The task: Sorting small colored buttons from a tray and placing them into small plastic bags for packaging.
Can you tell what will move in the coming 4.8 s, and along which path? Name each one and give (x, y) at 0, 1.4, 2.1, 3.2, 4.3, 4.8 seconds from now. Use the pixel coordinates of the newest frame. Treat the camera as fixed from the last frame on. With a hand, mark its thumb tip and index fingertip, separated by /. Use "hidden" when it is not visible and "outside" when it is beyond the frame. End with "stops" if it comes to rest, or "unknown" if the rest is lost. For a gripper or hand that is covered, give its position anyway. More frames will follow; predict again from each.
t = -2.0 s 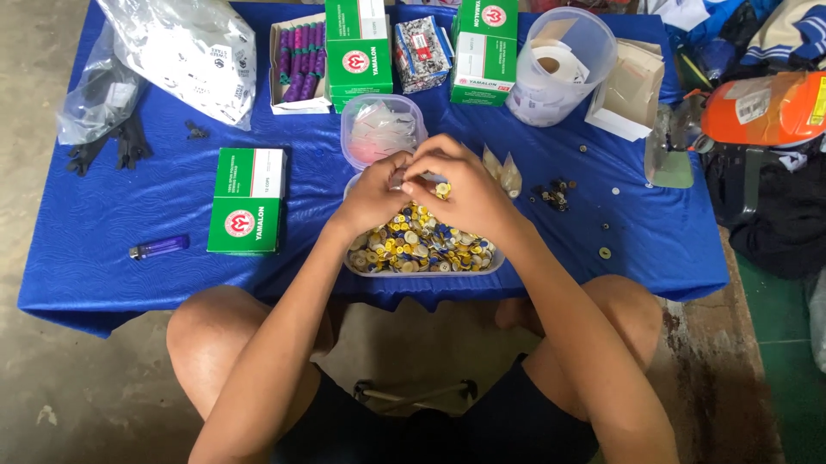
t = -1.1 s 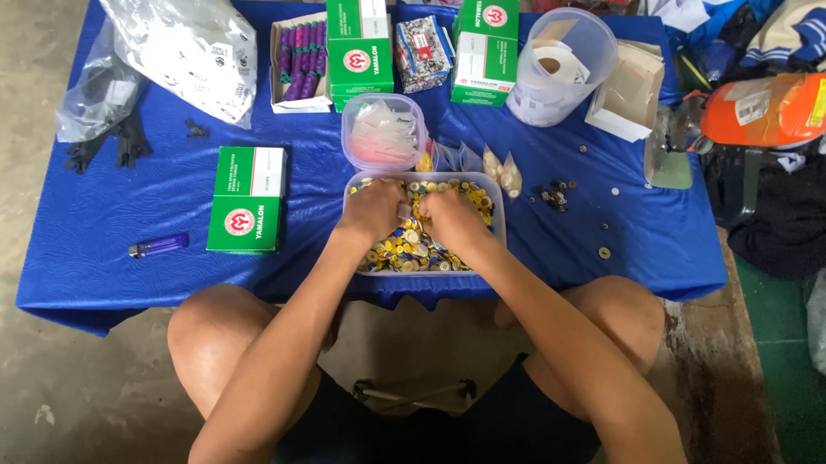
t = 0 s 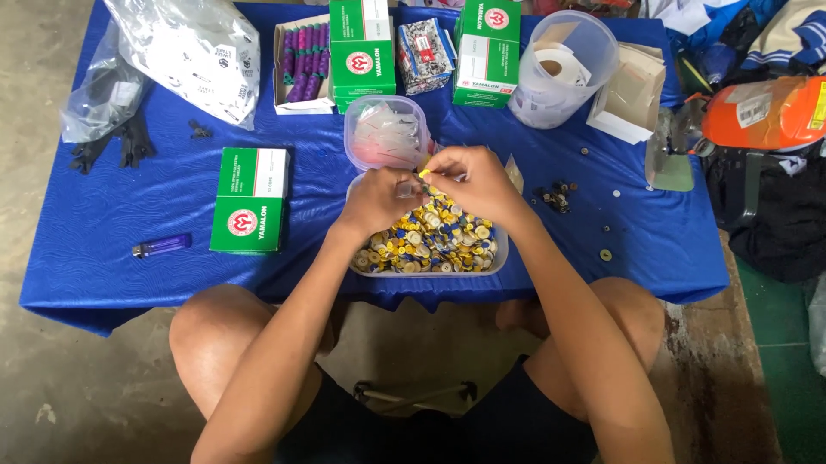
small clear plastic bag: (408, 188) (395, 187) (412, 194) (412, 190) (412, 225) (416, 219)
left hand: (423, 199)/(423, 197) (394, 203)/(379, 197) (410, 209)/(404, 195) (422, 209)/(425, 184) (400, 233)/(418, 218) (409, 228)/(427, 221)
right hand: (427, 180)/(424, 169) (470, 206)/(474, 204) (426, 217)/(439, 200) (426, 235)/(416, 233) (438, 221)/(435, 222) (428, 226)/(431, 224)

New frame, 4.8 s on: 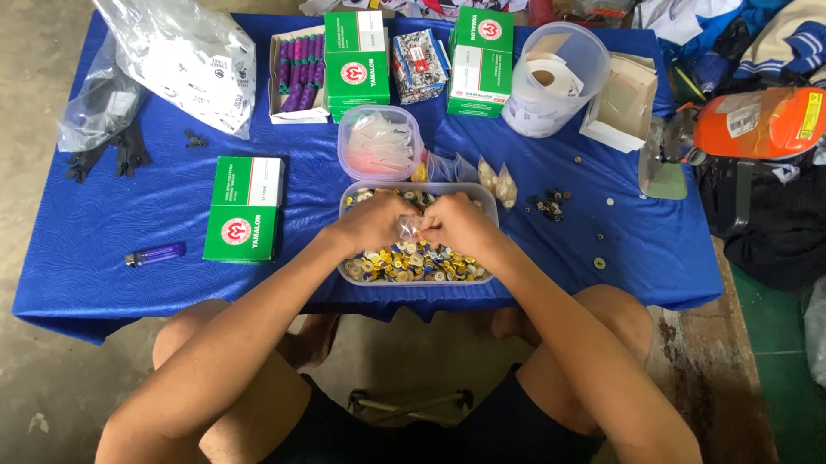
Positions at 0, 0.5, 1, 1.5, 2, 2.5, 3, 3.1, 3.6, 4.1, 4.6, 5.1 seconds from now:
small clear plastic bag: (408, 228) (400, 230) (405, 232) (403, 229) (408, 231) (405, 218) (405, 213) (404, 213) (400, 202) (414, 225) (419, 233) (416, 209)
left hand: (400, 237)/(419, 230) (389, 238)/(407, 223) (392, 239)/(406, 225) (397, 243)/(410, 225) (397, 242)/(408, 225) (409, 236)/(417, 217) (407, 227)/(418, 216) (411, 226)/(417, 216) (411, 221)/(413, 208) (394, 229)/(417, 215) (403, 233)/(418, 227) (413, 221)/(426, 212)
right hand: (420, 235)/(423, 233) (433, 240)/(431, 238) (425, 245)/(428, 247) (424, 245)/(415, 240) (416, 246)/(413, 237) (419, 233)/(415, 227) (416, 229)/(414, 211) (419, 226)/(414, 212) (418, 224)/(415, 201) (440, 230)/(435, 226) (433, 237)/(435, 224) (431, 217)/(425, 210)

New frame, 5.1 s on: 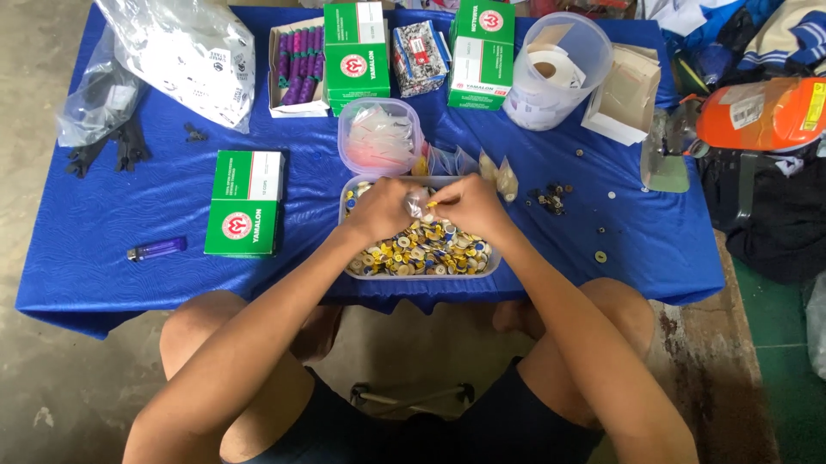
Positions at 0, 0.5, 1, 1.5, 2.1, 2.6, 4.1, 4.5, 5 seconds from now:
small clear plastic bag: (417, 202) (408, 187) (409, 190) (410, 184) (421, 194) (418, 187) (399, 204) (402, 205) (402, 214)
small bunch of yellow buttons: (432, 204) (431, 191) (433, 193) (443, 179) (428, 188) (419, 170) hidden hidden hidden
left hand: (413, 214)/(426, 206) (420, 204)/(423, 194) (419, 206)/(422, 196) (424, 203)/(417, 188) (441, 217)/(426, 197) (435, 199)/(427, 192) (398, 221)/(398, 208) (411, 219)/(409, 208) (399, 232)/(400, 221)
right hand: (432, 210)/(425, 203) (429, 196)/(427, 185) (438, 200)/(427, 183) (449, 187)/(435, 167) (437, 190)/(417, 173) (434, 178)/(421, 166) (409, 226)/(408, 212) (412, 221)/(408, 212) (420, 221)/(413, 219)

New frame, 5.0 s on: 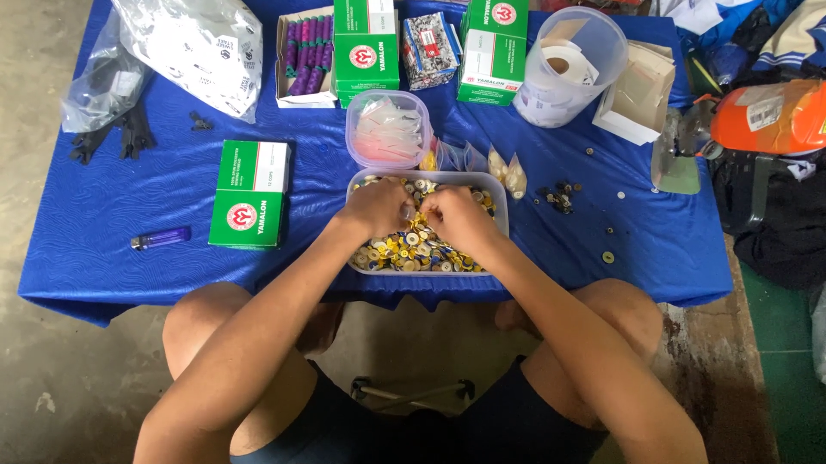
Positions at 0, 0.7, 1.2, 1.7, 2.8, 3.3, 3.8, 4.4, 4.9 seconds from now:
left hand: (405, 227)/(407, 215) (411, 220)/(417, 209) (412, 213)/(413, 212) (409, 220)/(412, 207) (406, 216)/(403, 206) (408, 210)/(409, 207) (407, 213)/(408, 206) (405, 219)/(407, 210) (414, 221)/(413, 211)

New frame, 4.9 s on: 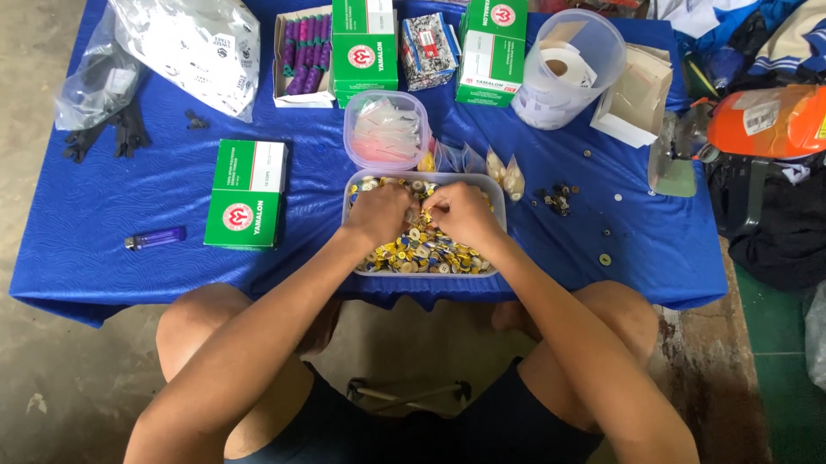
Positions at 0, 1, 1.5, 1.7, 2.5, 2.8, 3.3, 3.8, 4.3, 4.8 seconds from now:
small clear plastic bag: (412, 214) (408, 196) (407, 190) (406, 191) (412, 201) (408, 186) (408, 182) (411, 176) (413, 184) (415, 185)
small bunch of yellow buttons: hidden (425, 205) (421, 198) (422, 195) (421, 195) (421, 195) (428, 190) (430, 181) stops
left hand: (411, 222)/(410, 212) (413, 202)/(419, 203) (418, 202)/(422, 198) (418, 201)/(424, 198) (411, 211)/(420, 172) (417, 201)/(418, 164) (409, 192)/(413, 162) (432, 181)/(420, 166) (439, 201)/(426, 189) (435, 199)/(430, 175)
right hand: (430, 209)/(424, 204) (434, 208)/(425, 199) (428, 203)/(422, 191) (430, 196)/(423, 187) (414, 201)/(413, 192) (425, 191)/(422, 182) (429, 179)/(422, 175) (430, 179)/(429, 173) (440, 182)/(424, 171) (430, 183)/(417, 157)

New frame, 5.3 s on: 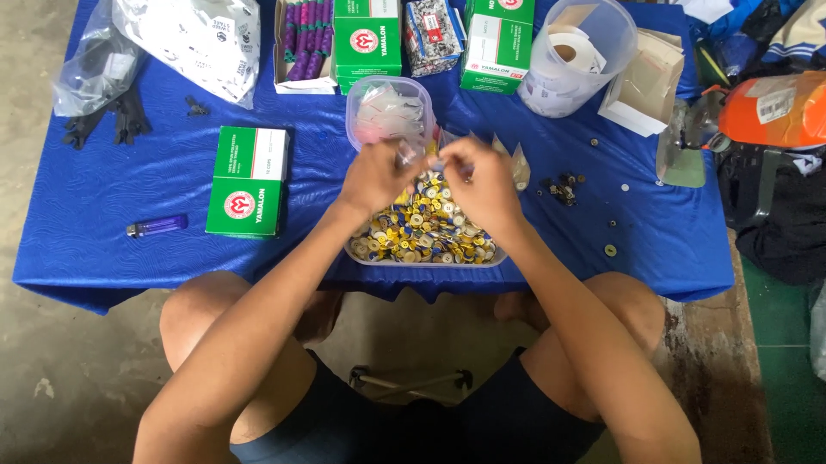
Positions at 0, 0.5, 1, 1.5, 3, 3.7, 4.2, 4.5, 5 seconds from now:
small clear plastic bag: (410, 157) (404, 203) (408, 197) (410, 206) (415, 206) (416, 174) (416, 174) (423, 172) (429, 158)
yellow button: hidden hidden hidden hidden hidden hidden (443, 152) (427, 174) hidden
left hand: (438, 159)/(421, 171) (402, 224)/(399, 212) (399, 209)/(399, 200) (401, 216)/(398, 203) (406, 215)/(400, 206) (429, 190)/(426, 184) (429, 191)/(423, 181) (443, 190)/(433, 182) (450, 177)/(438, 162)
right hand: (447, 163)/(439, 155) (433, 220)/(421, 214) (418, 229)/(415, 219) (428, 214)/(429, 223) (425, 219)/(426, 222) (437, 184)/(429, 178) (450, 157)/(445, 150) (436, 167)/(432, 171) (451, 146)/(447, 147)

